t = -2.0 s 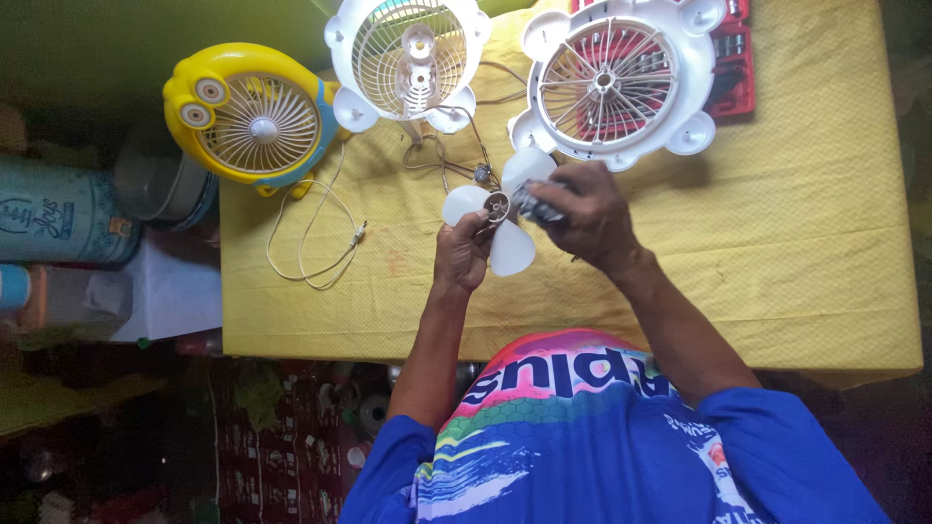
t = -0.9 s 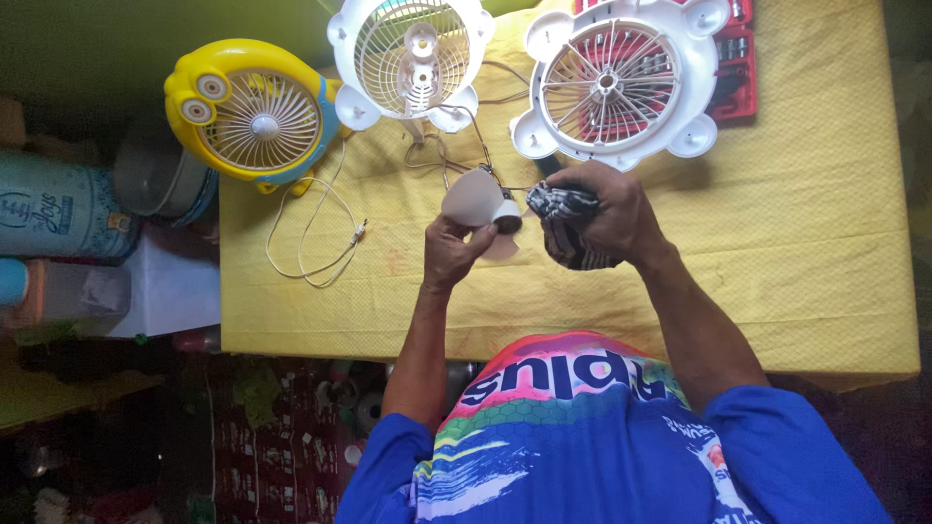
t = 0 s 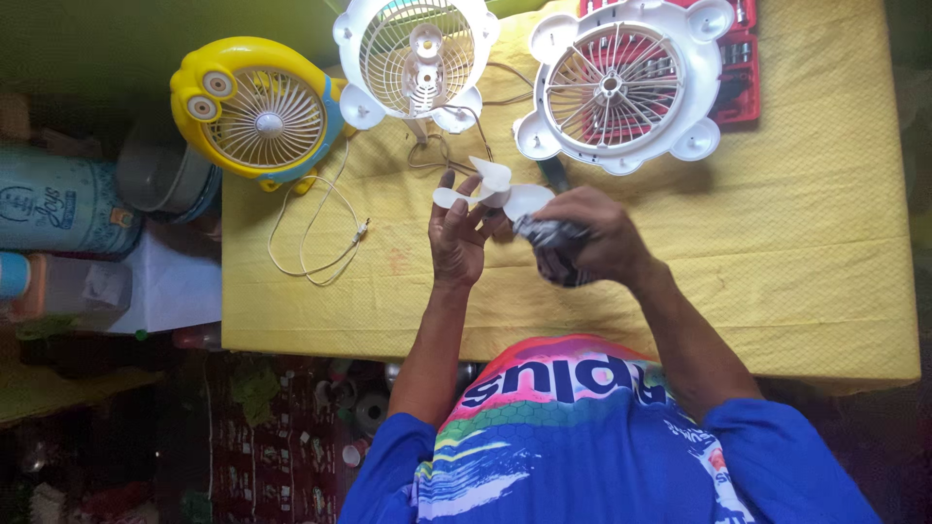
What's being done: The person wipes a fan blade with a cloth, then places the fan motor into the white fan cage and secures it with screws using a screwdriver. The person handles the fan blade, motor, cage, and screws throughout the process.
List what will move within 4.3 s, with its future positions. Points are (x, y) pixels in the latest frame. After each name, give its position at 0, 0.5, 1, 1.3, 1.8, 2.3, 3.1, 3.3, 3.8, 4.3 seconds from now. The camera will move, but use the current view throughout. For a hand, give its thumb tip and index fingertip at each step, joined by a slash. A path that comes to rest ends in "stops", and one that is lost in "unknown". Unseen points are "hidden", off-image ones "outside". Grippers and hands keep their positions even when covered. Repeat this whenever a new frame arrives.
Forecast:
white three-blade fan propeller: (492, 195) (508, 202) (517, 209) (519, 208) (520, 210) (523, 211) (515, 216) (509, 215) (519, 214) (507, 209)
black and white checked cloth: (555, 246) (536, 224) (583, 205) (555, 221) (579, 217) (558, 222) (552, 205) (567, 193) (546, 199) (570, 196)
left hand: (461, 204)/(452, 172) (491, 220)/(483, 174) (480, 237)/(475, 178) (487, 240)/(486, 180) (473, 239)/(479, 182) (477, 238)/(490, 180) (503, 221)/(497, 193) (498, 215)/(497, 191) (506, 217)/(503, 192) (492, 210)/(495, 193)
right hand: (546, 250)/(538, 218) (533, 229)/(524, 208) (567, 201)/(568, 172) (536, 221)/(536, 191) (559, 203)/(561, 175) (546, 221)/(542, 191) (542, 198)/(545, 174) (550, 189)/(563, 159) (535, 204)/(539, 178) (560, 198)/(565, 177)

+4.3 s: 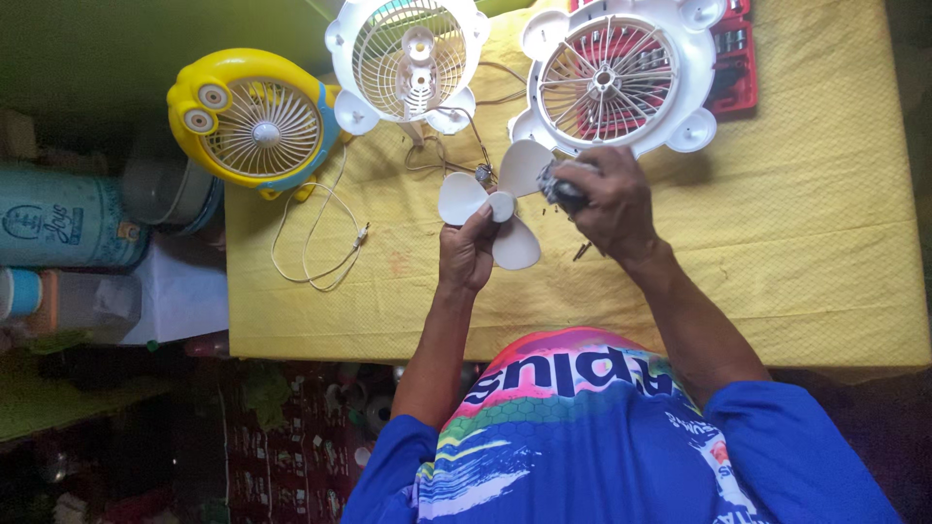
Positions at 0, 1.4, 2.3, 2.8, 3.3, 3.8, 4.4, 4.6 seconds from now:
white three-blade fan propeller: (499, 207) (512, 221) (483, 188) (519, 214) (517, 215) (512, 216) (512, 222) (504, 225)
black and white checked cloth: (562, 191) (552, 199) (549, 251) (554, 213) (559, 202) (558, 208) (559, 186) (506, 219)
left hand: (484, 209)/(487, 191) (502, 223)/(499, 203) (478, 197)/(470, 179) (514, 220)/(510, 197) (512, 221)/(505, 195) (508, 218)/(502, 200) (509, 224)/(502, 203) (525, 234)/(519, 222)
right hand: (552, 194)/(555, 172) (541, 210)/(532, 195) (532, 217)/(537, 206) (527, 199)/(538, 174) (545, 190)/(557, 164) (540, 207)/(551, 180) (554, 188)/(554, 161) (515, 220)/(510, 208)

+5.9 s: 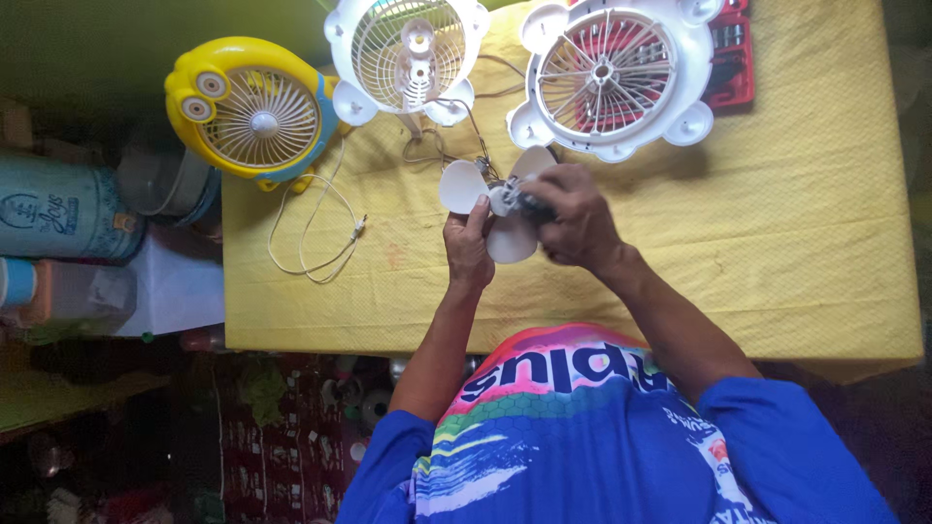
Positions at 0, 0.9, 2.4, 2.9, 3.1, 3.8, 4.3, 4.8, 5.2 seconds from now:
white three-blade fan propeller: (501, 201) (510, 206) (496, 179) (512, 187) (516, 196) (511, 209) (493, 185) (535, 207) (529, 209)
black and white checked cloth: (529, 202) (574, 189) (536, 197) (553, 171) (573, 174) (579, 221) (559, 248) (555, 182) (571, 197)
left hand: (482, 201)/(484, 188) (493, 207)/(493, 194) (488, 193)/(479, 180) (495, 195)/(493, 179) (501, 201)/(499, 185) (477, 194)/(498, 184) (488, 194)/(481, 179) (524, 212)/(520, 193) (521, 213)/(517, 193)
right hand: (534, 216)/(524, 187) (555, 175)/(572, 151) (537, 209)/(533, 184) (543, 183)/(547, 156) (554, 170)/(568, 145) (556, 201)/(555, 175) (535, 219)/(538, 193) (543, 184)/(549, 156) (564, 176)/(567, 155)

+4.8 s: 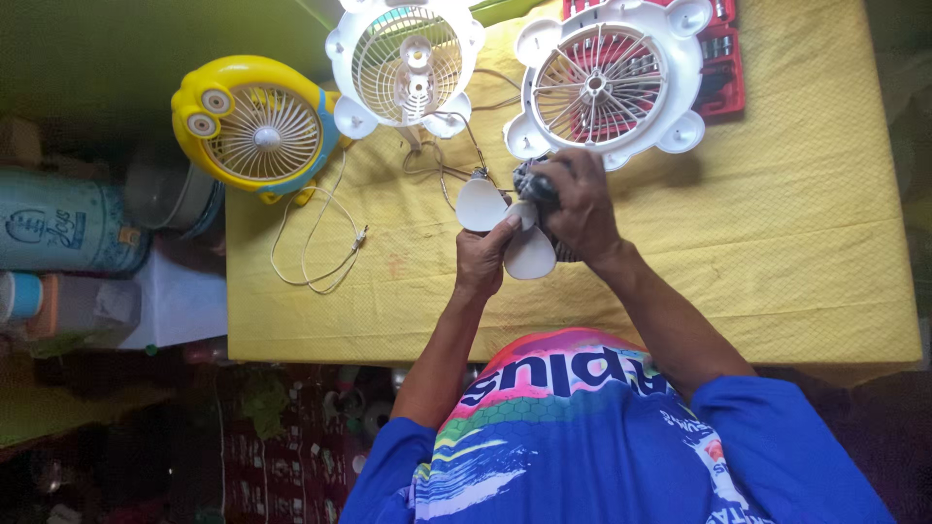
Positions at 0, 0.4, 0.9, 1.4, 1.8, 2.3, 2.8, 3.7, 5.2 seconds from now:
white three-blade fan propeller: (521, 215) (516, 219) (459, 213) (485, 243) (494, 246) (502, 242) (558, 231) (572, 217) (572, 217)
black and white checked cloth: (539, 191) (556, 206) (627, 214) (624, 206) (582, 211) (603, 205) (692, 179) (707, 166) (707, 166)
black fan motor: (487, 207) (487, 207) (487, 207) (487, 207) (487, 207) (487, 207) (487, 207) (488, 197) (455, 173)
white rear fan cage with grid mesh: (406, 63) (406, 63) (406, 63) (406, 63) (406, 63) (406, 63) (406, 63) (406, 63) (376, 83)
left hand: (511, 221)/(507, 203) (509, 222)/(504, 202) (449, 218)/(444, 205) (473, 246)/(476, 241) (481, 249)/(484, 243) (484, 243)/(490, 237) (531, 227)/(543, 225) (442, 176)/(448, 171) (422, 141)/(428, 134)
right hand: (528, 193)/(533, 166) (548, 185)/(550, 165) (608, 184)/(618, 163) (585, 210)/(588, 184) (573, 223)/(573, 202) (587, 209)/(583, 195) (616, 202)/(620, 179) (500, 223)/(476, 176) (463, 207)/(441, 144)

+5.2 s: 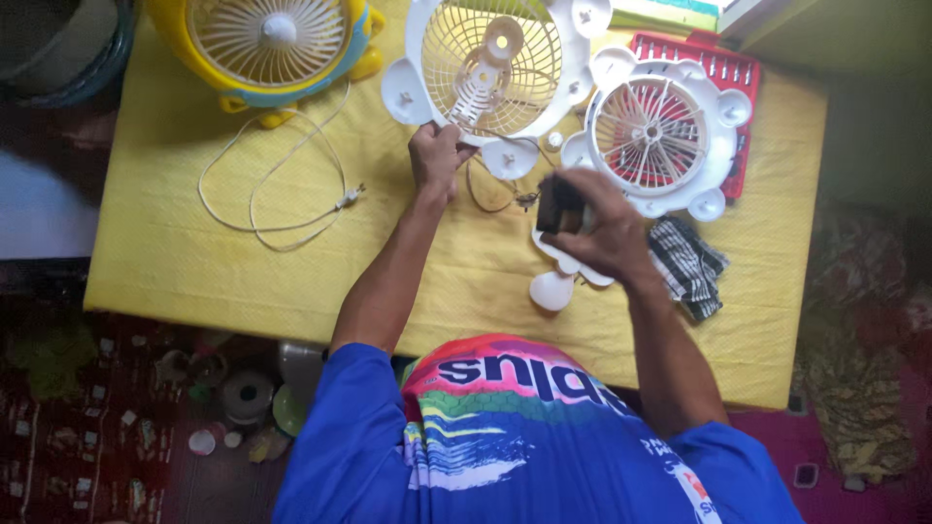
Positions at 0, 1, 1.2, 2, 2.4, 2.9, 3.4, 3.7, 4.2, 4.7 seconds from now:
black fan motor: (562, 207) (586, 164) (592, 152) (585, 112) (573, 92) (553, 91) (533, 117) (524, 128) (505, 117) (491, 130)
white rear fan cage with grid mesh: (492, 61) (503, 151) stops
left hand: (456, 128)/(461, 122) (471, 211)/(469, 204) (469, 214)/(465, 209) (504, 168)/(500, 141) (532, 155)/(537, 119) (508, 122)/(506, 109) (523, 131)/(521, 106) (515, 142)/(517, 113) (491, 123)/(500, 102) (478, 137)/(485, 113)
right hand: (546, 241)/(559, 171) (570, 201)/(595, 118) (572, 179)/(603, 107) (571, 138)/(598, 85) (562, 121)/(585, 77) (536, 126)/(573, 74) (502, 151)/(552, 73) (511, 169)/(545, 80) (572, 146)/(572, 126) (555, 142)/(562, 119)

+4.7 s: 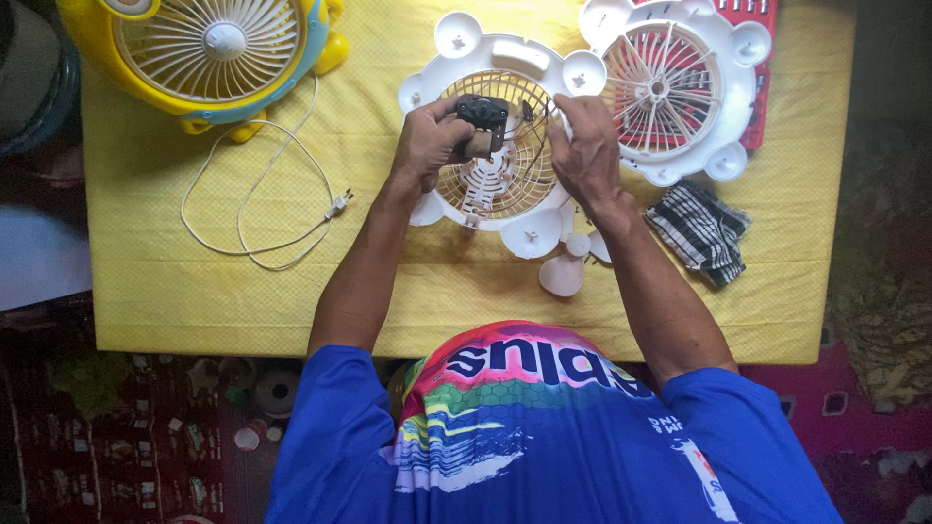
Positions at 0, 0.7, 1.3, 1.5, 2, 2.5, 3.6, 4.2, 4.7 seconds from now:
black fan motor: (481, 124) (489, 137) (492, 146) (491, 146) (493, 150) (494, 149) (492, 169) (497, 167) (504, 182)
white rear fan cage with grid mesh: (495, 140) (495, 140) (495, 140) (495, 140) (495, 140) (495, 140) (495, 150) (495, 142) (502, 160)
left hand: (468, 130)/(474, 100) (477, 141)/(486, 114) (481, 150)/(489, 131) (481, 152)/(489, 131) (481, 151)/(485, 132) (478, 144)/(483, 139) (433, 175)/(434, 158) (429, 221)/(424, 199) (439, 232)/(433, 208)
right hand: (553, 125)/(559, 98) (527, 144)/(527, 113) (504, 157)/(499, 119) (506, 160)/(498, 124) (538, 142)/(524, 115) (506, 175)/(500, 126) (572, 162)/(598, 123) (530, 238)/(523, 222) (527, 254)/(521, 246)

